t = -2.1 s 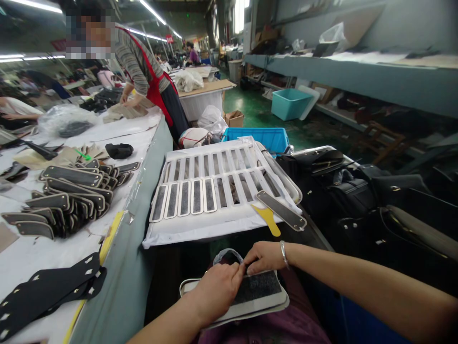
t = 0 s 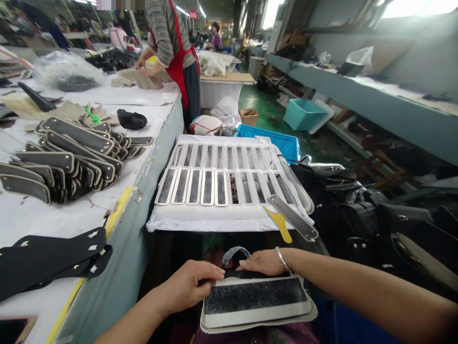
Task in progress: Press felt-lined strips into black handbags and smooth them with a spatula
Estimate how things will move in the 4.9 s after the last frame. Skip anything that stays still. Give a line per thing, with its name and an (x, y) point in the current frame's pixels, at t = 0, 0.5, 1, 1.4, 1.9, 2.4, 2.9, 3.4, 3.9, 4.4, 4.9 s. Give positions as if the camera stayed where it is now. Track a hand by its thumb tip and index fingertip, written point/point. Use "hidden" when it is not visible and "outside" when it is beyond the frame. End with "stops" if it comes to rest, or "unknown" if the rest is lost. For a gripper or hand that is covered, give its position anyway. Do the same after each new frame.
black handbag with felt-lined strip: (254, 296) (257, 302) (262, 297) (265, 296) (273, 304) (267, 305) (266, 303) (265, 303) (263, 295) (262, 298) (257, 299)
left hand: (212, 286)/(227, 282) (209, 288)/(225, 284) (212, 289)/(219, 286) (227, 292)/(227, 285) (255, 330)/(254, 300) (297, 322)/(299, 329) (296, 312)/(298, 321) (274, 332)/(273, 335) (270, 315)/(272, 323) (235, 316)/(233, 326) (215, 319)/(216, 320)
right hand: (239, 262)/(236, 276) (222, 276)/(225, 286) (224, 275)/(216, 278) (271, 273)/(255, 264) (328, 330)/(317, 309) (328, 323)/(321, 326) (324, 317)/(315, 300) outside/(302, 316) (288, 343)/(272, 315) (278, 339)/(264, 311) (250, 338)/(234, 312)

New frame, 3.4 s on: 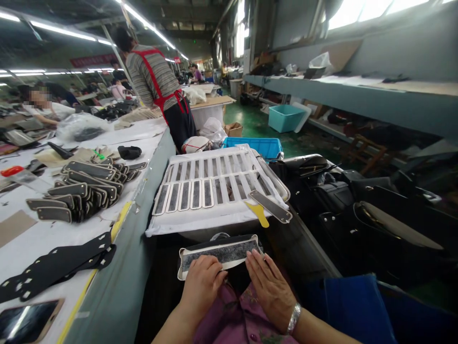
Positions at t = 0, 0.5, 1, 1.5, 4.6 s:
black handbag with felt-lined strip: (219, 256) (220, 253) (217, 254) (214, 255) (251, 241)
yellow spatula: (258, 212) (258, 212) (258, 212) (258, 212) (278, 240)
left hand: (223, 272)/(223, 275) (222, 263)/(225, 269) (197, 267)/(195, 273) (183, 271)/(183, 271) (258, 222)/(266, 245)
right hand: (257, 281)/(246, 261) (238, 283)/(227, 265) (231, 280)/(220, 263) (211, 283)/(199, 267) (286, 229)/(283, 237)

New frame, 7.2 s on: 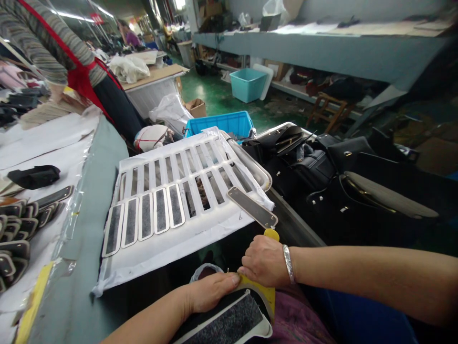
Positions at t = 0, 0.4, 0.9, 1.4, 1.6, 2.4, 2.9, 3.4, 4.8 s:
black handbag with felt-lined strip: (225, 323) (226, 321) (228, 328) (223, 329) (222, 330) outside outside (191, 339) (190, 342)
yellow spatula: (263, 285) (268, 288) (280, 309) (298, 300) (301, 301) outside (288, 326) (281, 325) (325, 295)
left hand: (240, 274)/(242, 300) (247, 276)/(257, 281) (256, 289)/(262, 280) (254, 288)/(258, 281) (252, 289)/(259, 283) (253, 330)/(241, 269) (244, 338)/(248, 269) outside/(247, 272) (242, 340)/(226, 270)
right hand: (240, 269)/(252, 268) (245, 269)/(256, 269) (254, 282)/(265, 285) (276, 276)/(289, 288) (281, 275)/(295, 293) outside/(297, 329) (279, 321)/(284, 319) (271, 317)/(276, 321) (298, 296)/(290, 284)

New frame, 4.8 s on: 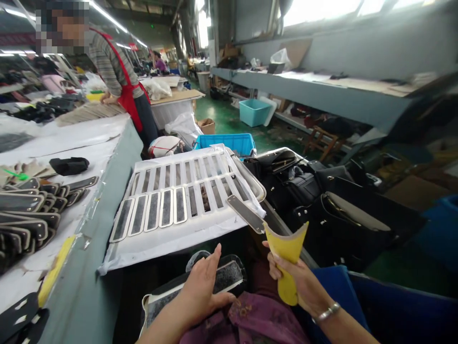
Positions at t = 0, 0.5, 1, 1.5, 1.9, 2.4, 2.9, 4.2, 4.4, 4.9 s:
black handbag with felt-lined strip: (190, 293) (185, 301) (197, 294) (188, 303) (189, 303) (191, 301) (188, 302) (179, 304) (168, 311) (181, 293)
yellow spatula: (286, 258) (262, 259) (243, 231) (245, 236) (253, 238) (255, 251) hidden (199, 257) (185, 281) (150, 281)
left hand: (228, 297)/(221, 248) (232, 289)/(229, 257) (195, 324)/(187, 280) (119, 329)/(127, 311) (123, 319)/(141, 298) (121, 327)/(140, 300) (116, 328)/(139, 303) (117, 307)/(144, 288) (117, 306)/(145, 289) (101, 312)/(141, 281)
right hand: (269, 257)/(266, 255) (245, 250)/(241, 246) (225, 230)/(225, 232) (231, 232)/(231, 242) (236, 234)/(234, 243) (235, 247)/(235, 253) unknown

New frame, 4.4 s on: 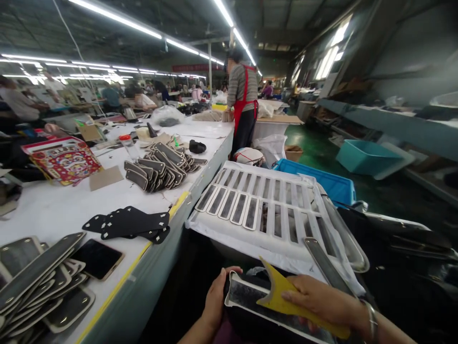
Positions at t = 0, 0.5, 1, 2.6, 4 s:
black handbag with felt-lined strip: (261, 308) (269, 302) hidden (269, 310) (280, 309)
yellow spatula: (290, 297) (241, 266) (238, 271) outside (228, 328)
left hand: (224, 267)/(239, 270) (207, 260)/(228, 259) unknown
right hand: (286, 292)/(287, 298) (228, 252)/(239, 257) (221, 264)/(231, 263) outside (227, 327)/(216, 339)

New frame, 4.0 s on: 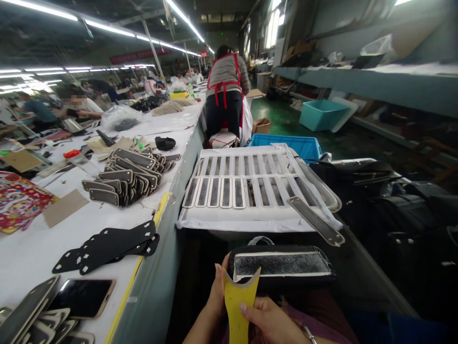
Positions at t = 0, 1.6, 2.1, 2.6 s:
black handbag with felt-lined strip: (281, 268) hidden hidden (291, 272)

